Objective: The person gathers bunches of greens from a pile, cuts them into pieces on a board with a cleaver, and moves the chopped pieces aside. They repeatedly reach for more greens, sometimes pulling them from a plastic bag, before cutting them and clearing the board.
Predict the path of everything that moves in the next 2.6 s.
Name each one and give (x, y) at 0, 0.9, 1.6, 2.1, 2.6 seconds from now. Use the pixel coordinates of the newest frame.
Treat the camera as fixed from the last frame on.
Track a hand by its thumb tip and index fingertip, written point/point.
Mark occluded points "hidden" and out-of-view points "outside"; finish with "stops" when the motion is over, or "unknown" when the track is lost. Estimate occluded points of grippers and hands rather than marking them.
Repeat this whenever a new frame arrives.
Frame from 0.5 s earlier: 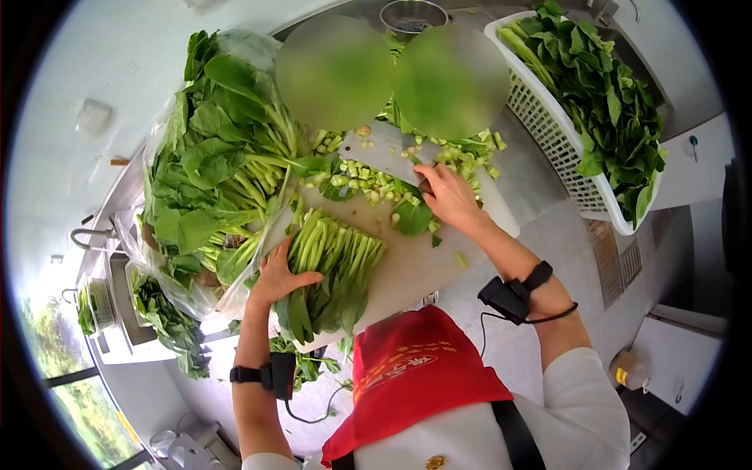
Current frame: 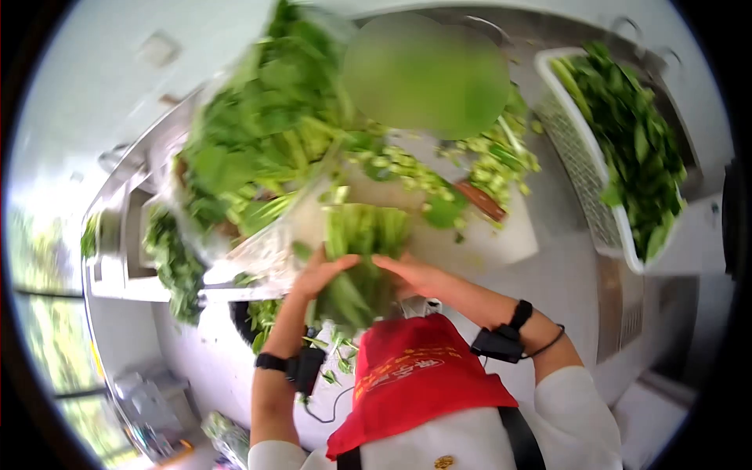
bunch of trimmed leafy greens: (360, 258) (139, 282) (170, 251) (171, 259) (171, 259)
left hand: (357, 258)/(350, 245) (127, 303)/(131, 295) (171, 264)/(167, 275) (154, 288)/(165, 288) (181, 290)/(175, 281)
right hand: (378, 257)/(375, 257) (119, 302)/(114, 264) (159, 262)/(151, 247) (177, 272)/(170, 265) (235, 285)/(229, 277)

